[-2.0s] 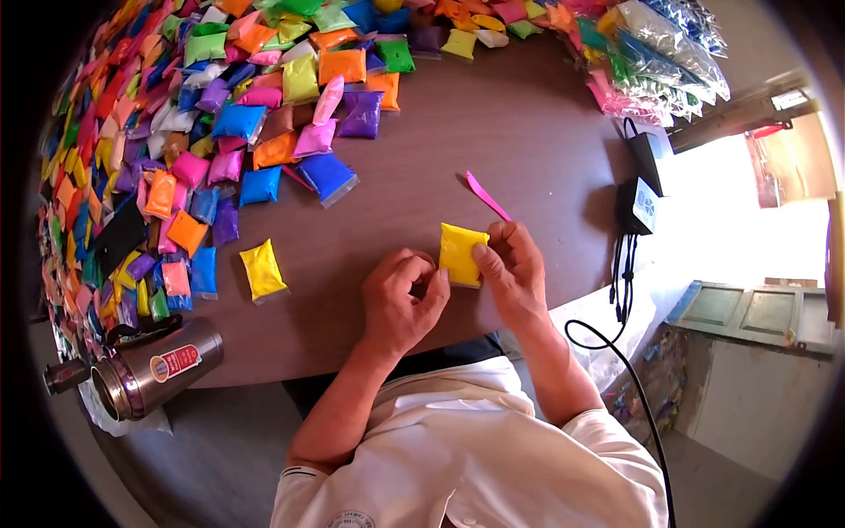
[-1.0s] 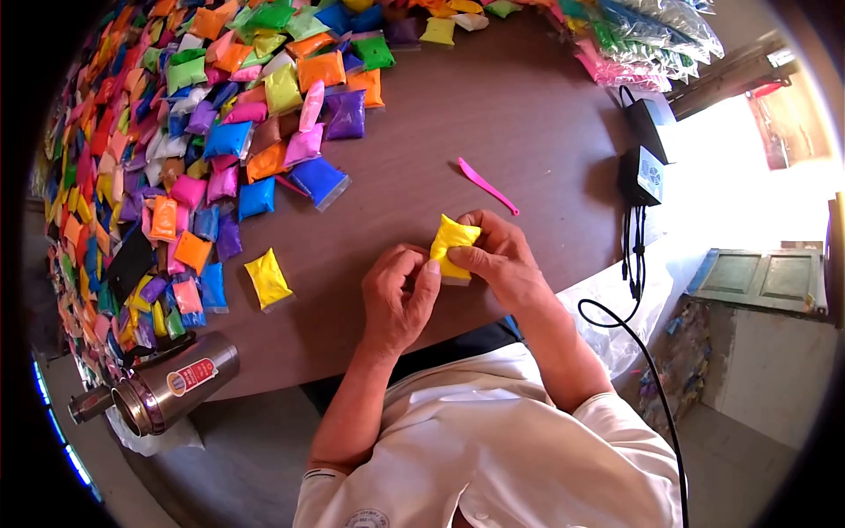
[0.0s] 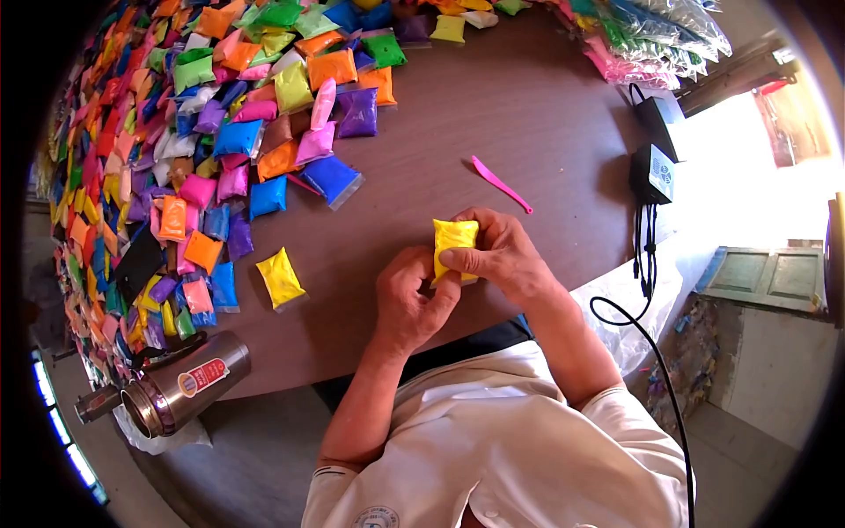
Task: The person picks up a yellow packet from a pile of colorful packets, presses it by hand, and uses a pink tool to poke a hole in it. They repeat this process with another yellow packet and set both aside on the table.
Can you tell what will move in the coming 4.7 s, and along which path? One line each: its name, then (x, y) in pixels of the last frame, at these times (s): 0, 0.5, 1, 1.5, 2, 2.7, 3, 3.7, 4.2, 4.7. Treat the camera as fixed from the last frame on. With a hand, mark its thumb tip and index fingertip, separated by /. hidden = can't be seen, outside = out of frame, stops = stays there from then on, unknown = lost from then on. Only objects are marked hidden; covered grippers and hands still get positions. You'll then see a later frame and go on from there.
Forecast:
yellow clay packet: (454, 248) (456, 245) (466, 250) (468, 246) (446, 190) (452, 240) (444, 236) (407, 275) (413, 271) (434, 261)
left hand: (459, 270)/(449, 264) (456, 268)/(445, 262) (455, 279)/(446, 273) (458, 270)/(442, 275) (450, 268)/(440, 279) (441, 269)/(439, 263) (439, 268)/(436, 268) (405, 306)/(402, 306) (422, 307)/(413, 302) (417, 311)/(405, 313)
right hand: (447, 257)/(444, 235) (451, 233)/(450, 228) (455, 250)/(450, 240) (461, 254)/(456, 242) (443, 195)/(440, 187) (437, 234)/(437, 228) (413, 221)/(419, 216) (410, 268)/(420, 248) (407, 287)/(420, 267) (444, 251)/(426, 247)

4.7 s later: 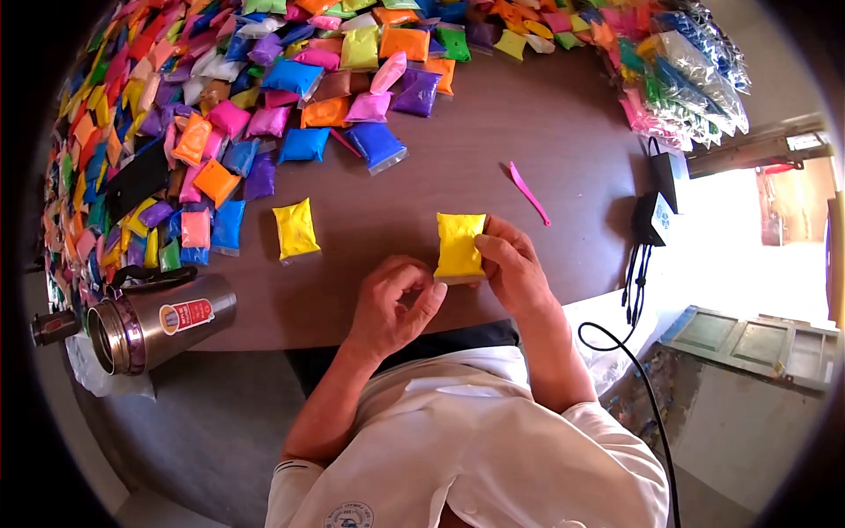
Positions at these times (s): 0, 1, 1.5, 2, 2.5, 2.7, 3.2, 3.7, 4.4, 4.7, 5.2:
yellow clay packet: (459, 247) (335, 217) (343, 234) (343, 234) (343, 234) (343, 234) (343, 234) (343, 234) (341, 227) (340, 224) (339, 219)
yellow clay packet: (296, 230) (296, 230) (290, 231) (286, 226) (297, 216) (303, 218) (289, 203) (264, 248) (264, 240) (268, 238) (277, 237)
right hand: (481, 237)/(461, 230) (335, 217)/(338, 185) (295, 245)/(287, 210) (277, 238)/(279, 213) (290, 211)/(281, 195) (290, 220)/(284, 194) (271, 224)/(282, 184) (279, 235)/(265, 206) (278, 251)/(262, 233) (283, 249)/(274, 238) (343, 224)/(330, 204)

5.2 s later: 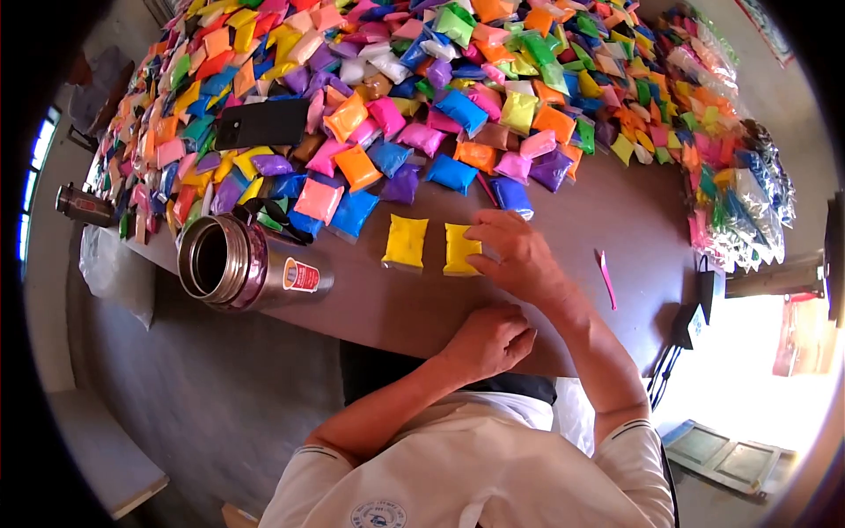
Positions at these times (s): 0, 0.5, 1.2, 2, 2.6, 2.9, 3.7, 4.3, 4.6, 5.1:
yellow clay packet: (461, 249) (447, 249) (437, 250) (442, 249) stops
golden yellow clay packet: hidden hidden hidden hidden hidden hidden (683, 147) (671, 156) (666, 159) (659, 165)
left hand: (529, 335)/(525, 332) (531, 334)/(525, 331) (530, 334)/(530, 329) (533, 341)/(535, 332) (544, 331)/(541, 319) (565, 336)/(560, 323) (561, 337)/(549, 337) (564, 322)/(545, 333) stops
right hand: (477, 257)/(474, 236) (453, 257)/(452, 236) (426, 257)/(419, 229) (402, 280)/(384, 243) (506, 245)/(512, 253) (515, 270)/(529, 276) (527, 253)/(543, 264) (648, 144)/(655, 133) (632, 136)/(642, 129) (661, 161)/(653, 161)

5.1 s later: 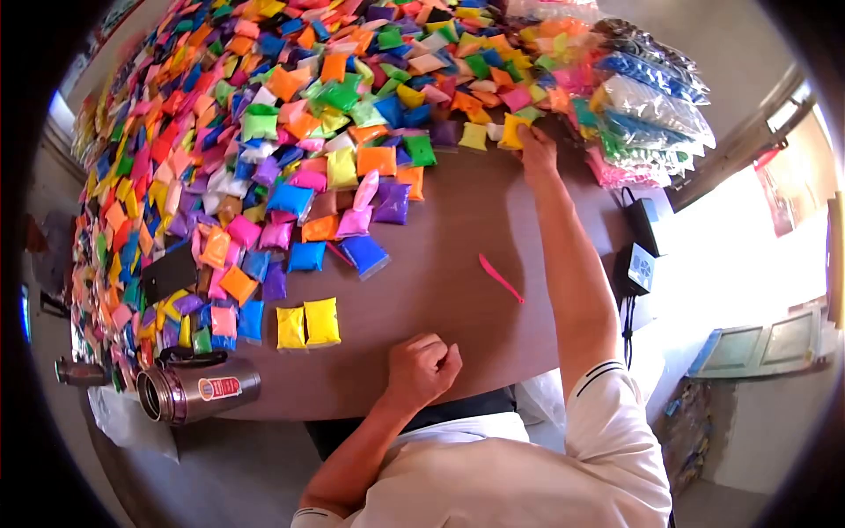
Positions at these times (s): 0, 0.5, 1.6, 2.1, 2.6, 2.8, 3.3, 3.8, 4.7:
golden yellow clay packet: (514, 131) (524, 139) (561, 153) stops
golden yellow clay packet: hidden hidden (483, 135) (523, 131) (529, 142) stops
yellow clay packet: (411, 96) (411, 96) (411, 96) (411, 96) (406, 92) (409, 95) (427, 152) (444, 314) (438, 352)
left hand: (456, 349)/(440, 365) (453, 347)/(437, 363) (455, 346)/(440, 362) (455, 346)/(442, 362) (454, 346)/(438, 363) (454, 346)/(439, 365) (438, 341)/(435, 352) (443, 346)/(442, 348) (439, 391)/(437, 375)
right hand: (519, 124)/(514, 128) (536, 128)/(541, 125) (474, 143)/(486, 126) (520, 131)/(526, 122) (408, 91)/(410, 73) (415, 95)/(416, 83) (430, 157)/(417, 137) (441, 328)/(435, 318) (432, 368)/(427, 365)

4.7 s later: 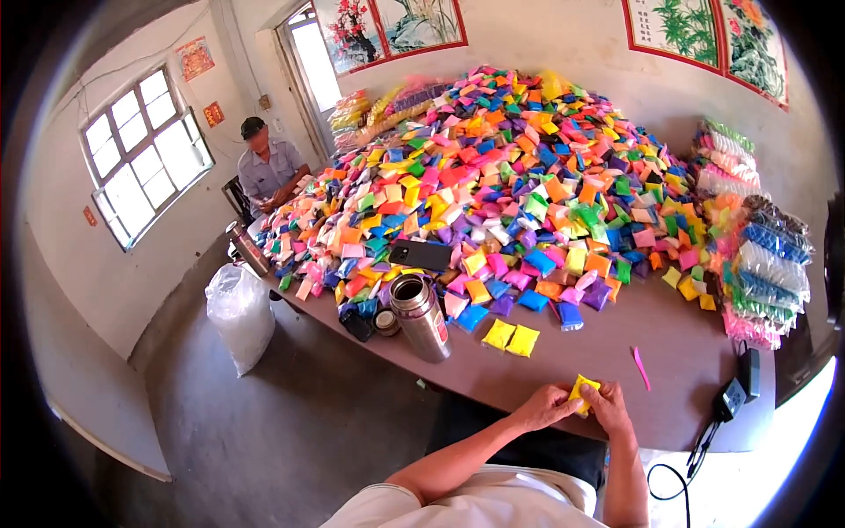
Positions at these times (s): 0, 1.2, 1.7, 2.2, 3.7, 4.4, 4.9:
right hand: (584, 387)/(579, 390) (579, 387)/(576, 389) (583, 385)/(580, 386) (596, 379)/(598, 389) (591, 385)/(586, 386) (586, 387)/(581, 379) (584, 376)/(581, 373)

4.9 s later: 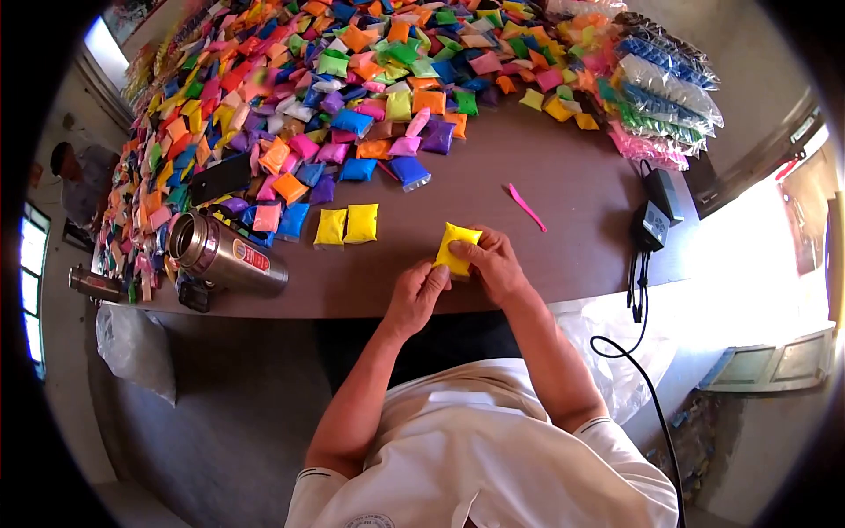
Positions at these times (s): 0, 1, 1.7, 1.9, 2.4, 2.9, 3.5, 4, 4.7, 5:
yellow clay packet: (458, 249) (461, 255) (462, 256) (467, 257) (457, 245) (456, 247) (436, 257) (457, 254) stops
left hand: (446, 270)/(448, 275) (447, 270)/(450, 278) (448, 269)/(449, 281) (452, 271)/(449, 282) (446, 266)/(453, 271) (444, 268)/(452, 276) (427, 260)/(434, 285) (465, 283)/(458, 279) stops
right hand: (453, 243)/(448, 240) (462, 238)/(456, 237) (463, 228)/(457, 237) (481, 222)/(468, 224) (452, 249)/(450, 246) (461, 231)/(455, 239) (455, 269)/(445, 249) (474, 248)/(460, 243) (461, 256)/(451, 258) (461, 254)/(453, 254)

